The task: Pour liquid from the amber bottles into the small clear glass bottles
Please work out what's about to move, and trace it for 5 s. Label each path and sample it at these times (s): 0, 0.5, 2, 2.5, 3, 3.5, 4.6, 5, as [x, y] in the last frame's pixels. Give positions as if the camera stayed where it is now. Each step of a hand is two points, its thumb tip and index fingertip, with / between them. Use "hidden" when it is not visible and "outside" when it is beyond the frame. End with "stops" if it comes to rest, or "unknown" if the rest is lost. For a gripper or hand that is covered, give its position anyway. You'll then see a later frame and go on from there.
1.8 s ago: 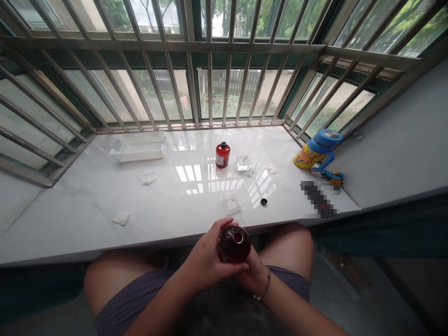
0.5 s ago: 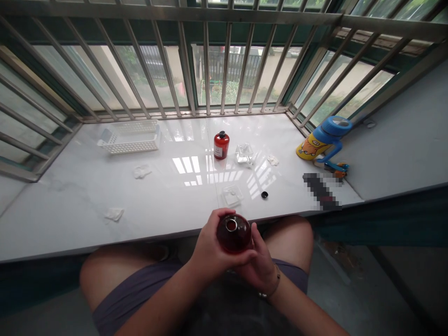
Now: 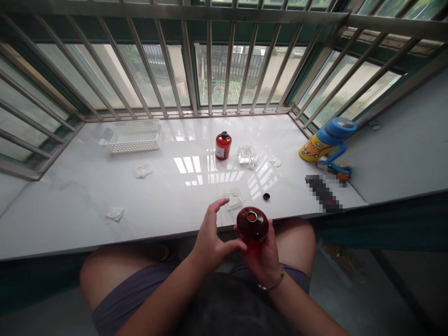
amber bottle with white label: [252, 228] [269, 219] [246, 230] [248, 229] stops
small square clear glass bottle: [234, 199] [232, 198] [206, 241] stops
left hand: [247, 246]/[225, 200] [237, 207]/[228, 188] [213, 254]/[206, 221] [213, 254]/[206, 221] [214, 254]/[207, 222] [214, 254]/[207, 221] [216, 255]/[207, 227] [216, 255]/[208, 227]
right hand: [267, 219]/[250, 216] [281, 213]/[270, 209] [262, 220]/[256, 213] [263, 220]/[258, 212] [264, 221]/[258, 212] [264, 222]/[258, 212] [262, 224]/[257, 213] [261, 226]/[258, 213]

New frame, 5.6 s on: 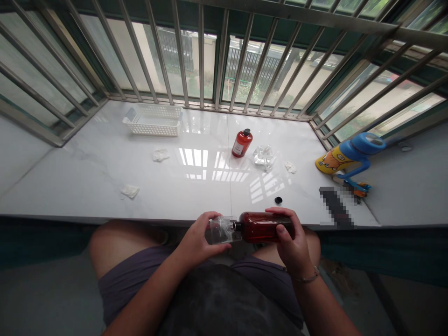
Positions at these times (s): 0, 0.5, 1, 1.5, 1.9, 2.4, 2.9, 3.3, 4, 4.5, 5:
right hand: [278, 224]/[274, 213] [279, 225]/[275, 212] [279, 224]/[276, 212] [279, 224]/[276, 212] [280, 225]/[278, 212] [282, 225]/[279, 211] [282, 225]/[280, 212] [282, 225]/[281, 212] [282, 226]/[282, 212] stops

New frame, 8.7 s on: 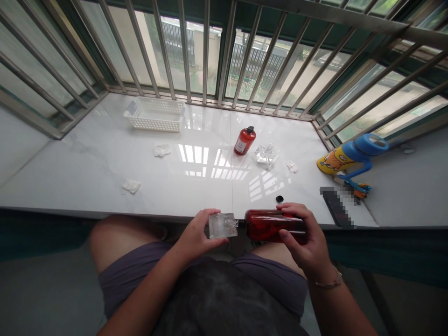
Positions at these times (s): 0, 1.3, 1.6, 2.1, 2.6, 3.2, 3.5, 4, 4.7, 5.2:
amber bottle with white label: [273, 226] [263, 226] [264, 223] [260, 220] [261, 216] [245, 222] [236, 235] [219, 238] stops
small square clear glass bottle: [223, 226] [222, 226] [222, 226] [222, 223] [219, 213] [210, 191] stops
small black screw cap: [279, 199] [279, 199] [279, 199] [279, 199] [279, 199] [279, 199] [279, 199] [279, 199] [253, 216] [235, 233]
left hand: [224, 240]/[220, 213] [224, 241]/[219, 214] [224, 240]/[219, 213] [224, 236]/[218, 211] [220, 226]/[214, 202] [213, 200]/[202, 180] [231, 273]/[220, 207] [231, 256]/[223, 220] [228, 245]/[223, 218] [220, 242]/[223, 221]
right hand: [280, 229]/[284, 213] [269, 231]/[273, 212] [272, 223]/[273, 208] [278, 212]/[269, 207] [270, 210]/[259, 207] [249, 212]/[234, 214] [240, 216]/[226, 221] [263, 204]/[263, 199] [252, 221]/[253, 206] [235, 243]/[233, 226]

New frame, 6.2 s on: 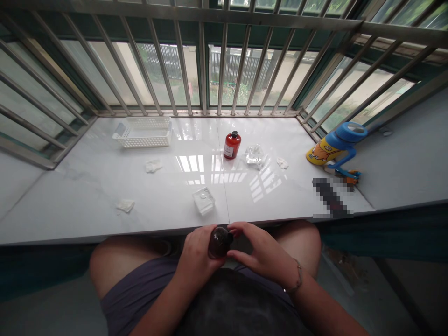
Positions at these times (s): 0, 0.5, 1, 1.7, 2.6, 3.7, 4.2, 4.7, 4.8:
amber bottle with white label: [219, 243] [219, 242] [220, 250] [221, 242] [238, 165] stops
small black screw cap: [227, 239] [226, 239] [229, 244] [229, 232] [241, 154] stops
clear glass stopper: hidden hidden hidden hidden hidden [262, 166] [263, 162] [273, 162] [269, 170]
left hand: [223, 252]/[218, 228] [221, 251]/[217, 228] [222, 261]/[222, 231] [229, 254]/[215, 220] [130, 254]/[119, 245] [147, 247]/[127, 236] [137, 248]/[109, 247] [149, 243]/[142, 240] [164, 227]/[157, 222]
right hand: [231, 254]/[229, 230] [232, 250]/[229, 227] [231, 254]/[228, 230] [228, 237]/[242, 224] [247, 162]/[250, 154] [272, 168]/[266, 166] [269, 164]/[262, 163] [269, 167]/[272, 160] [262, 175]/[266, 168]

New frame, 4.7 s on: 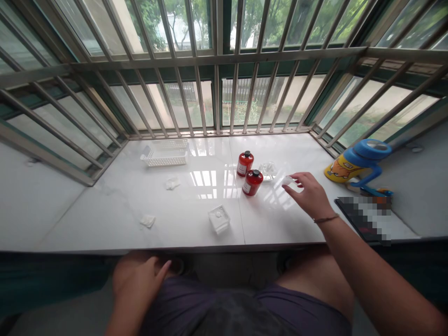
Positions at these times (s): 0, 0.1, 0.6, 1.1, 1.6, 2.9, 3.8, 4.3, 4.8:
small square clear glass bottle: [219, 219] [219, 219] [219, 221] [224, 223] [225, 224] [223, 223] [238, 223] [280, 191] [279, 189]
clear glass stopper: [288, 181] [285, 190] [229, 211] [229, 219] [230, 220] [228, 218] [242, 216] [284, 186] [281, 183]
left hand: [168, 259]/[161, 256] [182, 244]/[176, 238] [226, 224]/[215, 204] [228, 232]/[220, 208] [230, 231]/[219, 208] [227, 230]/[220, 208] [228, 237]/[217, 216] [154, 274]/[157, 268] [145, 253]/[132, 254]
right hand: [285, 186]/[288, 178] [277, 195]/[281, 188] [226, 217]/[227, 208] [228, 230]/[234, 205] [234, 233]/[239, 207] [226, 224]/[230, 203] [239, 217]/[251, 212] [278, 183]/[292, 183] [279, 171]/[285, 166]

